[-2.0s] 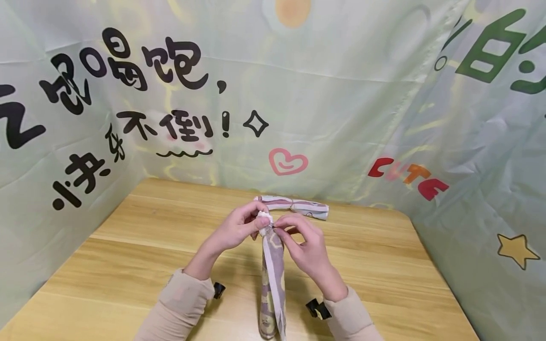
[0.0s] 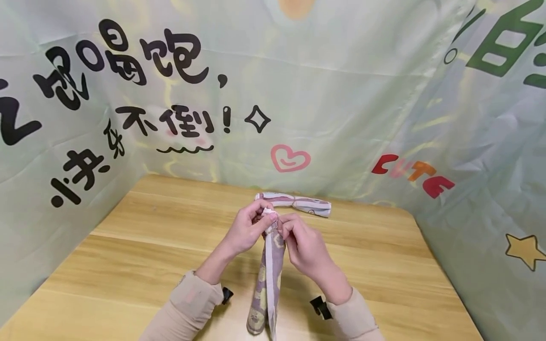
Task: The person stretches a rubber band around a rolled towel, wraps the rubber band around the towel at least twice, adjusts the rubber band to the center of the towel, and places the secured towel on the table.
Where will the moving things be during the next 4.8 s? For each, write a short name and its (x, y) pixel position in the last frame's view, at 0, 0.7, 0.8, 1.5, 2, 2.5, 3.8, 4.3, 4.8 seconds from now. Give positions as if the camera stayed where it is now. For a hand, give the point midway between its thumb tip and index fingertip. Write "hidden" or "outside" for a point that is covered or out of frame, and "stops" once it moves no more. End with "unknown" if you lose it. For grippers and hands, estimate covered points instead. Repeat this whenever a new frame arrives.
rolled purple towel with yellow pattern: (269, 269) (269, 268) (269, 267) (266, 269) (271, 267) (262, 266) (269, 269) (263, 271) (258, 266)
thin tan rubber band: (275, 224) (275, 224) (275, 224) (273, 226) (273, 225) (271, 227) (274, 231) (274, 233) (270, 235)
right hand: (291, 233) (289, 232) (288, 230) (285, 230) (283, 225) (281, 232) (283, 230) (283, 234) (282, 240)

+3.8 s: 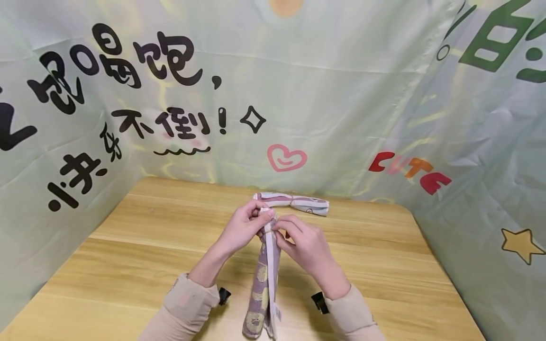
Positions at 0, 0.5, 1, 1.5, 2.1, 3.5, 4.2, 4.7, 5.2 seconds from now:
rolled purple towel with yellow pattern: (265, 269) (260, 271) (255, 266) (268, 257) (281, 259) (279, 269) (277, 267) stops
left hand: (277, 215) (278, 216) (275, 212) (265, 206) (270, 217) (270, 222) (273, 220) (271, 217) (272, 223)
right hand: (279, 230) (279, 233) (277, 239) (276, 226) (271, 236) (275, 230) (272, 229) (268, 239) (274, 233)

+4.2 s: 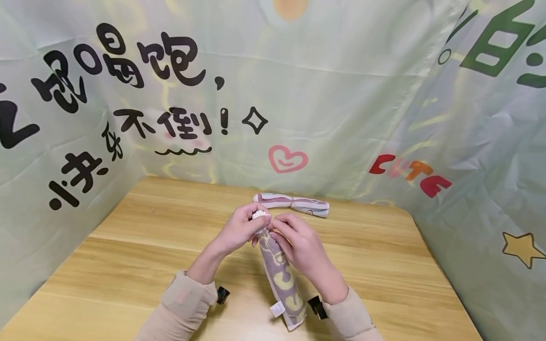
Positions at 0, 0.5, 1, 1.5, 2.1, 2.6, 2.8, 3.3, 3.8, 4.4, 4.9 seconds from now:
rolled purple towel with yellow pattern: (278, 268) (273, 265) (277, 266) (266, 264) (274, 247) (276, 259) (267, 264) (269, 269) (268, 268) (269, 264) (264, 269)
left hand: (274, 221) (272, 218) (273, 224) (264, 218) (262, 213) (269, 211) (266, 212) (273, 216) (273, 213) (273, 209) (276, 214)
right hand: (274, 230) (270, 240) (276, 234) (270, 240) (271, 232) stops

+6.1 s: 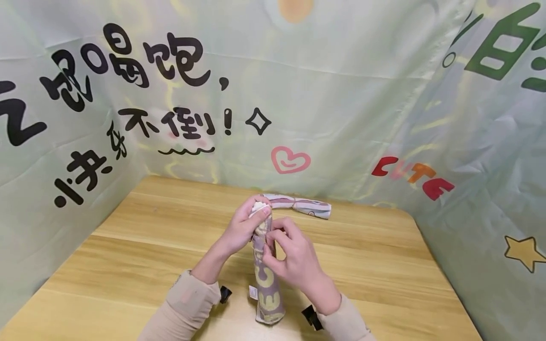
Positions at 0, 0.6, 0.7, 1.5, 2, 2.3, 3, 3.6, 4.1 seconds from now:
rolled purple towel with yellow pattern: (264, 260) (257, 252) (256, 255) (277, 257) (264, 265) (266, 269) (265, 270) (261, 269) (252, 264)
left hand: (273, 210) (262, 203) (263, 204) (270, 204) (268, 206) (273, 211) (270, 215) (268, 212) (257, 205)
right hand: (273, 246) (263, 244) (265, 241) (269, 236) (269, 234) (270, 235) (268, 239) (267, 239) (260, 248)

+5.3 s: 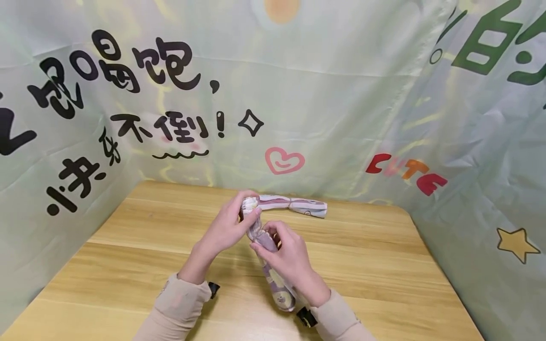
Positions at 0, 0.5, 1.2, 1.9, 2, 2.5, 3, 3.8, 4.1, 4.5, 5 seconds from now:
rolled purple towel with yellow pattern: (266, 253) (253, 259) (246, 263) (244, 259) (245, 259) (242, 255) (247, 249) (264, 246) (257, 252) (256, 256) (249, 259)
thin tan rubber band: (257, 235) (251, 237) (250, 243) (248, 246) (249, 246) (243, 249) (245, 243) (260, 236) (253, 237) (252, 240) (251, 243)
left hand: (263, 205) (260, 206) (259, 206) (261, 206) (261, 206) (247, 198) (244, 193) (259, 197) (253, 194) (256, 196) (260, 199)
right hand: (262, 240) (261, 238) (258, 245) (256, 248) (256, 248) (251, 254) (254, 240) (264, 237) (264, 236) (263, 238) (259, 242)

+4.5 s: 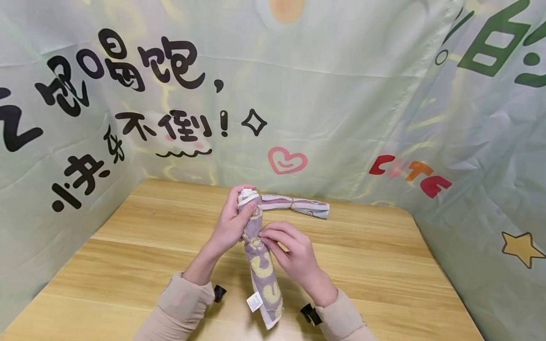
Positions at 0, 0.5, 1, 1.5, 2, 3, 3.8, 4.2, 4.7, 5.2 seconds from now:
rolled purple towel with yellow pattern: (258, 256) (251, 258) (252, 258) (245, 254) (249, 249) (265, 242) (255, 260) (253, 260) (244, 261) (240, 256)
thin tan rubber band: (254, 240) (253, 243) (254, 242) (247, 250) (248, 246) (264, 238) (254, 247) (252, 246) (247, 250) (241, 251)
left hand: (259, 196) (262, 199) (262, 199) (249, 192) (248, 189) (258, 192) (255, 197) (253, 198) (248, 199) (233, 192)
right hand: (265, 237) (261, 242) (261, 240) (254, 253) (259, 242) (269, 241) (262, 242) (259, 242) (255, 252) (249, 256)

